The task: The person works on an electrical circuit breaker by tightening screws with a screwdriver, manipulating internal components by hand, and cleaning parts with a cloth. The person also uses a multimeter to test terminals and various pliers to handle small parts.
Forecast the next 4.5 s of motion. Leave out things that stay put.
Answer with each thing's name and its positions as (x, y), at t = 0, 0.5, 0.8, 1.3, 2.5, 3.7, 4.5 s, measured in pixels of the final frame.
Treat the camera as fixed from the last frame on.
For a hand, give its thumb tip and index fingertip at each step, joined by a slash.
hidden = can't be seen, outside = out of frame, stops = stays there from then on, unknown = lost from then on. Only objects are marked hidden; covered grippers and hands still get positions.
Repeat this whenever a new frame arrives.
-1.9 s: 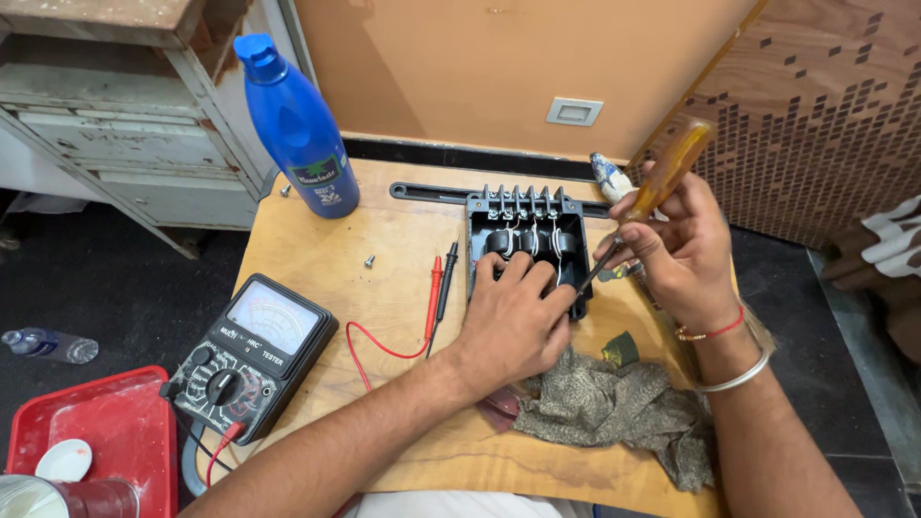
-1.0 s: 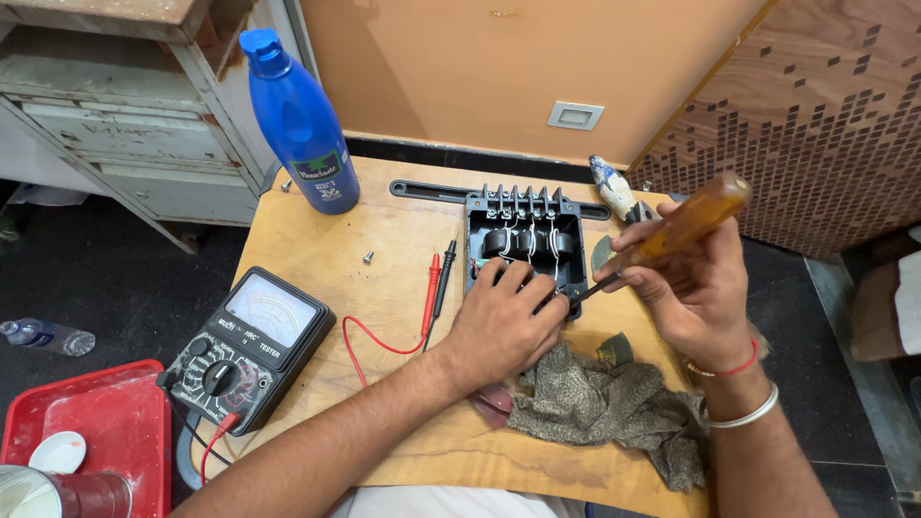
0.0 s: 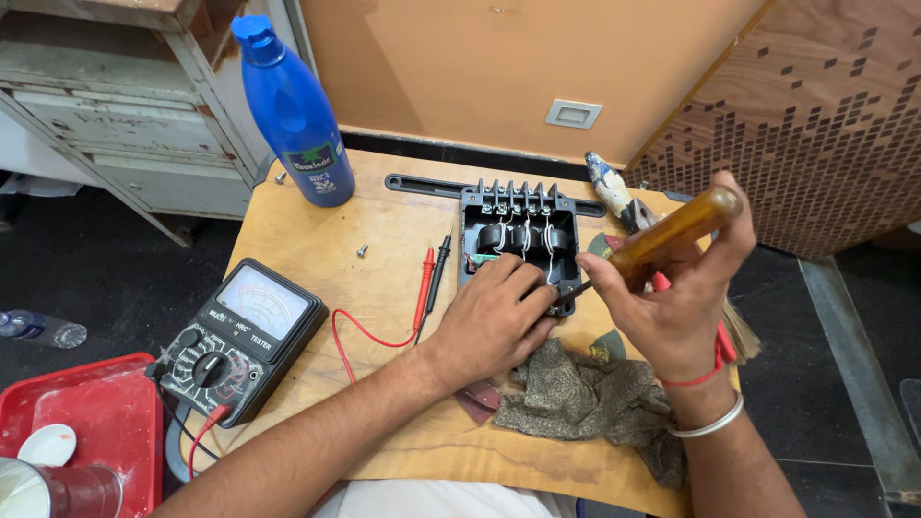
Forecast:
amber-handled screwdriver: (655, 243) (624, 222) (618, 230) (632, 241) (613, 266) (610, 254) (618, 243)
left hand: (550, 327)/(550, 299) (572, 296)/(569, 280) (569, 299)/(571, 288) (574, 304)/(572, 289) (582, 297)/(593, 288) stops
right hand: (591, 259)/(709, 194) (609, 248)/(656, 188) (660, 207)/(669, 132) (598, 246)/(635, 174) (598, 242)/(622, 167) (606, 244)/(611, 183) (616, 230)/(644, 156)

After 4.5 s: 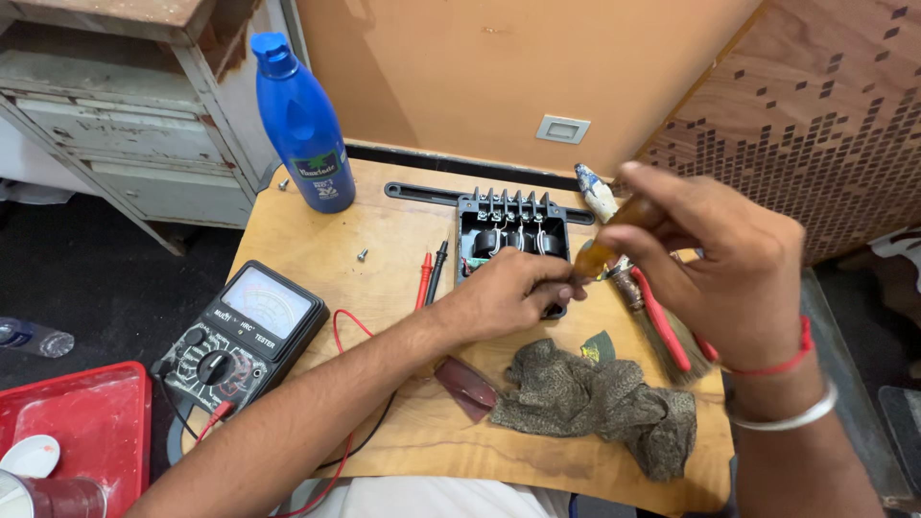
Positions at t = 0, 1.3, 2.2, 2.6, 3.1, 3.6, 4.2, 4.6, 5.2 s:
amber-handled screwdriver: (612, 240) (633, 241) (616, 236) (602, 253) (609, 250) (628, 254) (617, 263) stops
small metal screw: (363, 255) (363, 255) (363, 255) (363, 255) (363, 255) (363, 255) (363, 255) (402, 268) (464, 288)
left hand: (576, 295)/(585, 287) (572, 295)/(574, 288) (570, 291)/(578, 284) (578, 298)/(577, 294) (577, 293)/(582, 296) (530, 330)/(548, 251) (529, 320)/(537, 262) (410, 259)/(435, 248) (377, 259)/(386, 254)
right hand: (610, 229)/(634, 161) (611, 247)/(628, 173) (612, 244)/(610, 175) (606, 258)/(611, 207) (602, 220)/(613, 216) (658, 194)/(646, 265) (678, 205)/(636, 257) (673, 191)/(642, 261) (674, 197)/(639, 264)

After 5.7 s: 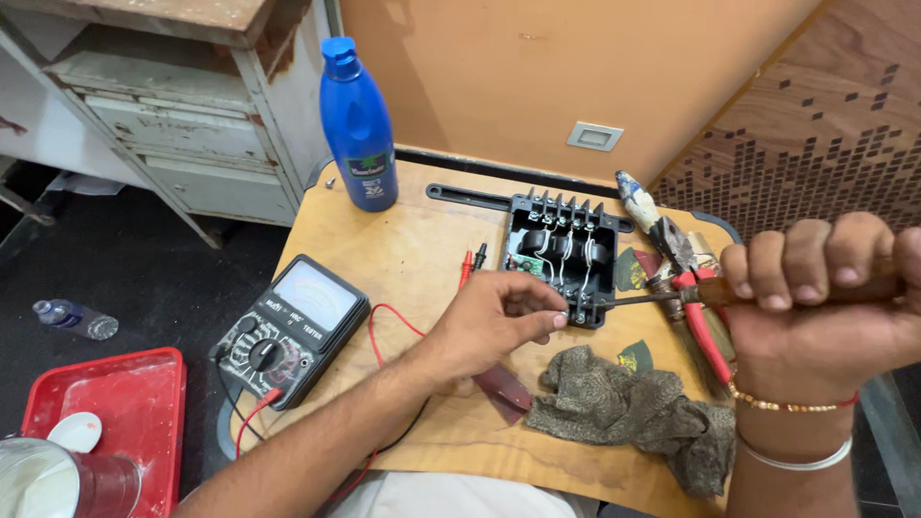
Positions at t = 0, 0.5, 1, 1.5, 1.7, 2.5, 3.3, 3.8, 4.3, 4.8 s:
amber-handled screwdriver: (748, 289) (732, 305) (725, 310) (724, 313) (725, 313) (722, 314) (729, 318) (688, 308) (642, 287) (666, 268)
left hand: (561, 318)/(563, 311) (554, 331)/(565, 318) (566, 330)/(570, 313) (568, 334)/(571, 321) (568, 332)/(575, 318) (562, 330)/(571, 316) (566, 334)/(565, 317) (563, 331)/(566, 316) (559, 332)/(565, 310) (560, 339)/(568, 306)
right hand: (920, 244)/(839, 310) (861, 281)/(809, 326) (835, 284)/(797, 329) (823, 290)/(788, 333) (821, 295)/(785, 337) (801, 302)/(771, 338) (875, 289)/(810, 336) (803, 295)/(760, 310) (667, 269)/(671, 238) (631, 261)/(691, 212)

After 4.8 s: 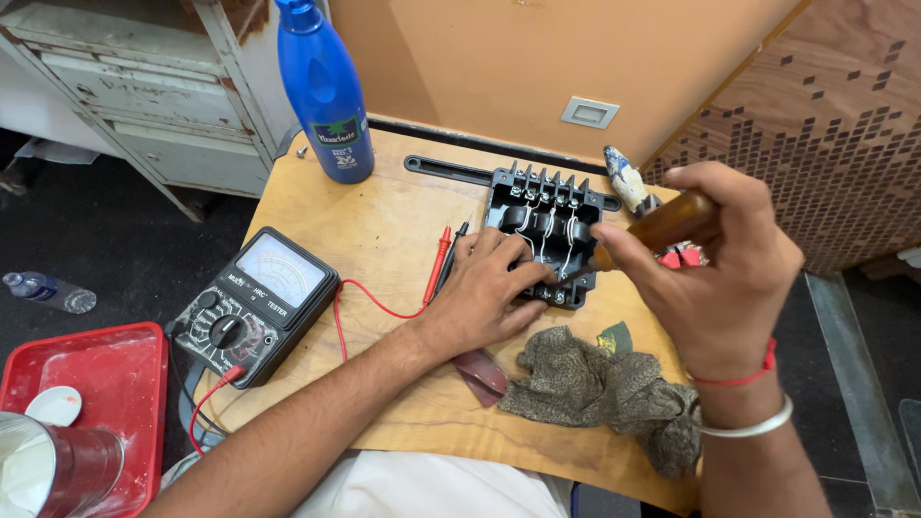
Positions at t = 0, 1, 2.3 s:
amber-handled screwdriver: (648, 235) (635, 222) (629, 228)
right hand: (611, 227)/(677, 172) (625, 205)/(658, 144) (605, 225)/(651, 150)

